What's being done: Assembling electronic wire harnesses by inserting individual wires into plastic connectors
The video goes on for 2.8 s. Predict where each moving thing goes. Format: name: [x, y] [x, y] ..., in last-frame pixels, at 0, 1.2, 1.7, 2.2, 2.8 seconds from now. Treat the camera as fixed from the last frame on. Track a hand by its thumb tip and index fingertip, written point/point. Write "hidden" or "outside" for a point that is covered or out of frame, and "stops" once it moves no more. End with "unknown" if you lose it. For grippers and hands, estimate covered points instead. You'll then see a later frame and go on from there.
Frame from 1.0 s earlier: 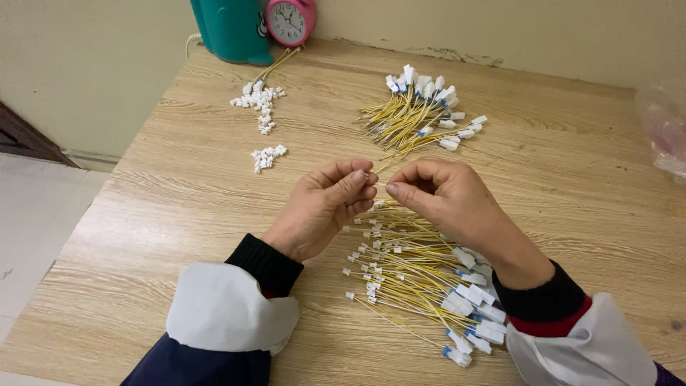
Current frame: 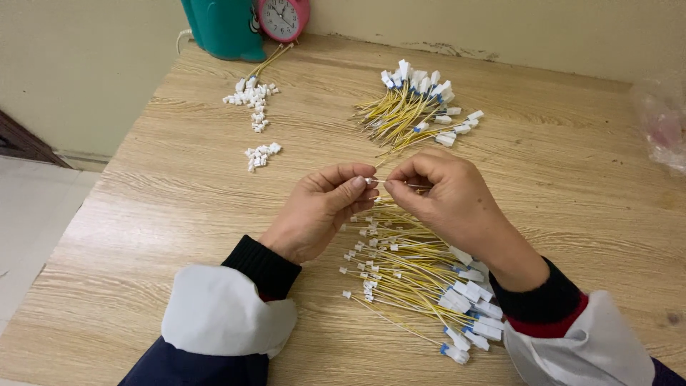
right hand: [389, 181]/[391, 181] [383, 182]/[386, 188] [385, 184]/[391, 188] [383, 184]/[388, 190] [381, 190]/[382, 194]

